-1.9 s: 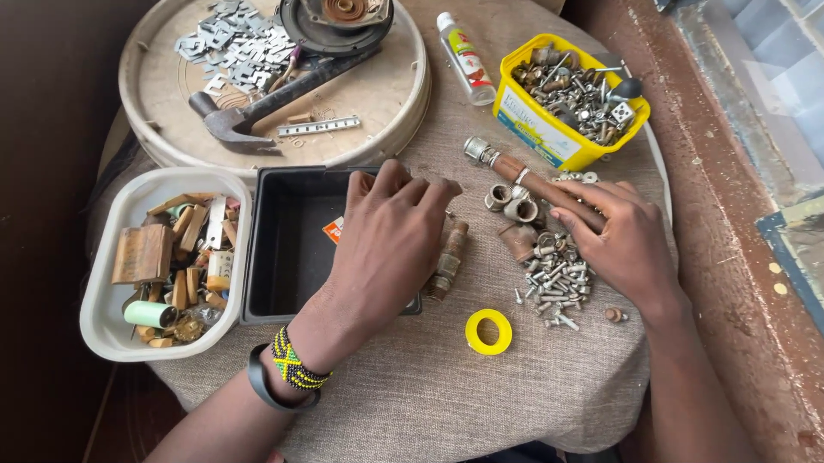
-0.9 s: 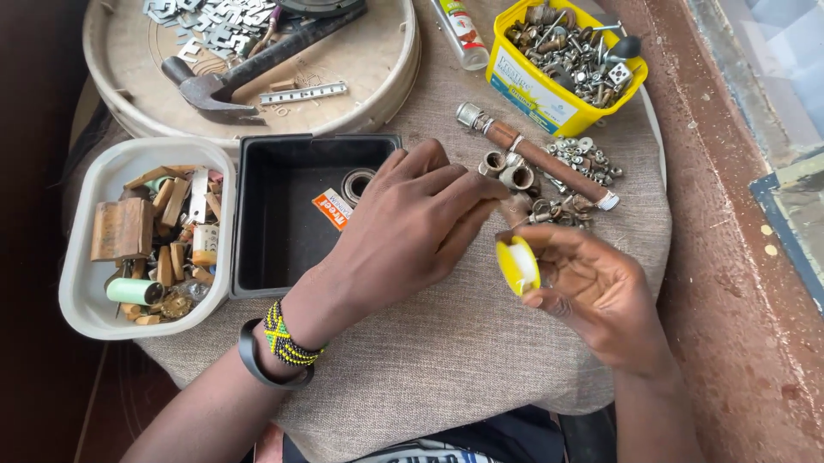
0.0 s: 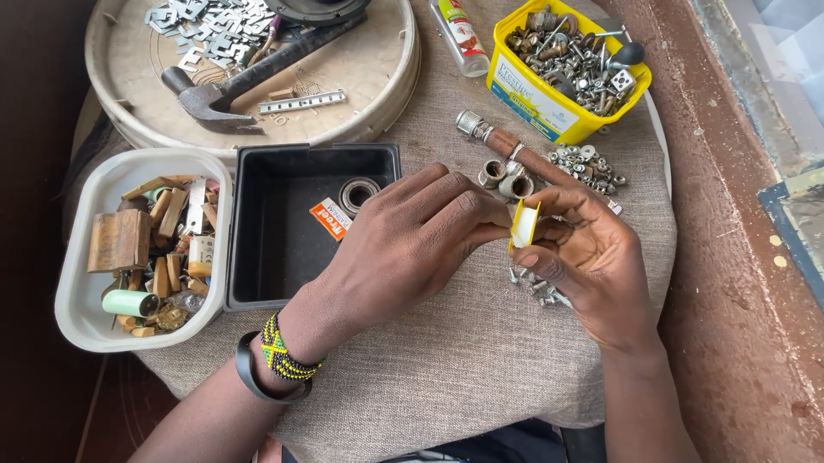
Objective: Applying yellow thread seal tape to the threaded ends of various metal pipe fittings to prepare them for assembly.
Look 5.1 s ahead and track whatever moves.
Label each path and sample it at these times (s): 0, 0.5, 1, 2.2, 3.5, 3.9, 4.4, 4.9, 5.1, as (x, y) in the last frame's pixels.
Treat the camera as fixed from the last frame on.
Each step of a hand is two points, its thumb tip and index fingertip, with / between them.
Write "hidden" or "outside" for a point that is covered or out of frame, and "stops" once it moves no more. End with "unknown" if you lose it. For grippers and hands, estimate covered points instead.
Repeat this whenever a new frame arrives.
yellow thread seal tape roll: (524, 225) (547, 221) (560, 232) (537, 191) (559, 216) (560, 195) (567, 186) (561, 203) (557, 205)
short threaded metal pipe fitting: hidden hidden hidden hidden (485, 188) (499, 189) (526, 259) (512, 247) (510, 245)
left hand: (503, 234)/(502, 223) (502, 240)/(505, 219) (500, 227)/(490, 213) (473, 276)/(444, 190) (489, 211)/(479, 179) (488, 210)/(501, 172) (523, 278)/(514, 227) (523, 266)/(519, 222) (519, 260)/(533, 230)
right hand: (520, 254)/(531, 207) (556, 244)/(567, 191) (588, 250)/(545, 211) (485, 196)/(483, 178) (506, 220)/(514, 196) (531, 207)/(532, 173) (574, 220)/(548, 181) (554, 247)/(537, 206) (549, 249)/(534, 204)

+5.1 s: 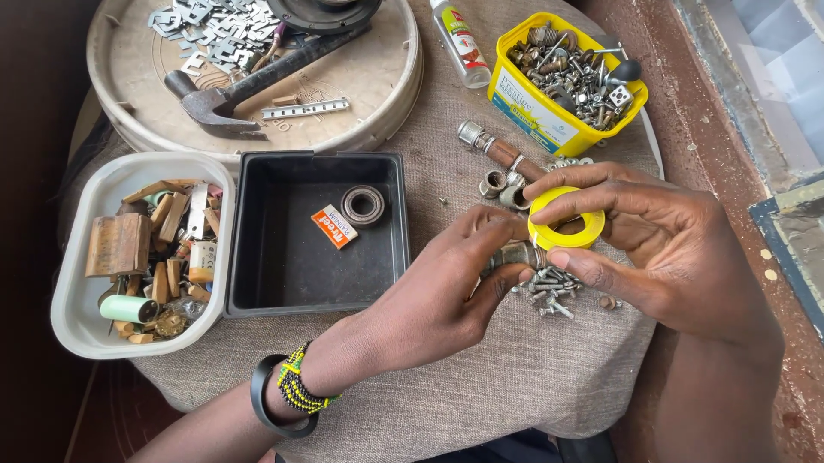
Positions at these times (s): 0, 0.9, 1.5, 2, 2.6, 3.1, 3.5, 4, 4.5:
yellow thread seal tape roll: (565, 219) (548, 280) (529, 273) (541, 262) (476, 276) stops
short threaded metal pipe fitting: (518, 256) (502, 220) (492, 214) (419, 153) (491, 198) (498, 195) (492, 190) (495, 212) (508, 210)
left hand: (526, 271)/(540, 241) (508, 220)/(503, 213) (499, 208)/(499, 201) (418, 147)/(426, 151) (465, 199)/(482, 180) (478, 215)/(491, 181) (455, 182)/(474, 175) (454, 173)/(473, 183) (509, 234)/(509, 197)
right hand: (556, 261)/(541, 216) (523, 272)/(525, 261) (509, 242)/(509, 234) (518, 234)/(507, 243) (516, 234)/(518, 227) (503, 230)/(509, 225) (496, 222)/(496, 221) (524, 216)/(534, 183) (538, 201)/(542, 187)

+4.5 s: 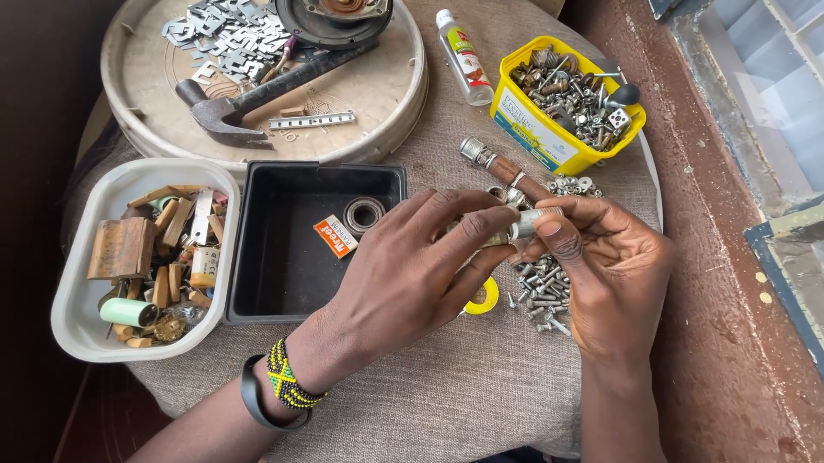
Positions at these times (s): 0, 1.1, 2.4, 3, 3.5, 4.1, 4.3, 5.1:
yellow thread seal tape roll: (480, 295) (480, 295) (480, 295) (520, 243) (518, 250) (516, 259) (517, 247) (594, 238)
short threaded metal pipe fitting: (511, 229) (485, 221) (487, 195) (483, 202) (482, 195) (474, 176) stops
left hand: (512, 253)/(512, 217) (461, 192)/(448, 207) (473, 218)/(486, 169) (502, 257)/(497, 223) (483, 238)/(491, 223) (480, 222)/(488, 206) (482, 223)/(488, 210) (476, 211)/(478, 197)
right hand: (540, 221)/(544, 207) (509, 240)/(511, 206) (483, 328)/(470, 258) (511, 274)/(516, 215) (515, 281)/(515, 219) (516, 270)/(511, 239) (503, 262)/(503, 226) (565, 219)/(559, 201)

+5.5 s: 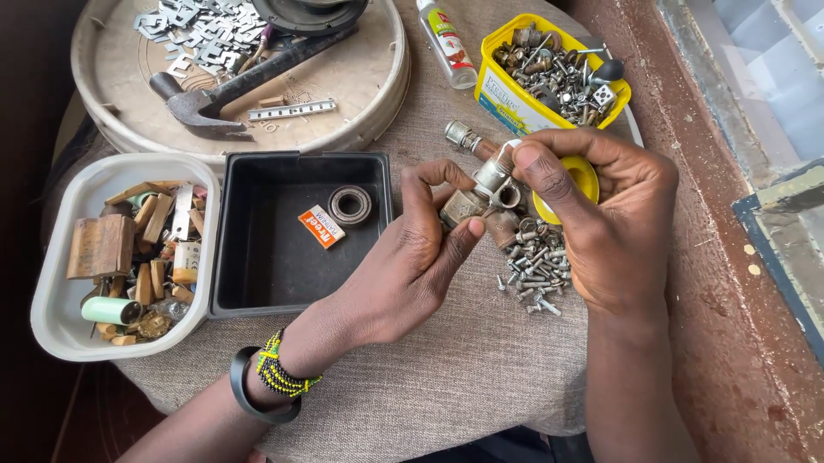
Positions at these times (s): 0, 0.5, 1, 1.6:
yellow thread seal tape roll: (565, 189) (540, 206) (539, 222) (537, 236)
short threaded metal pipe fitting: (480, 189) (462, 199) (457, 224) (459, 224)
left hand: (478, 220)/(463, 198) (465, 210)/(446, 208) (441, 188)/(495, 206) (449, 186)/(509, 186)
right hand: (524, 154)/(520, 147) (475, 182)/(473, 169) (464, 197)/(460, 183) (466, 215)/(465, 180)

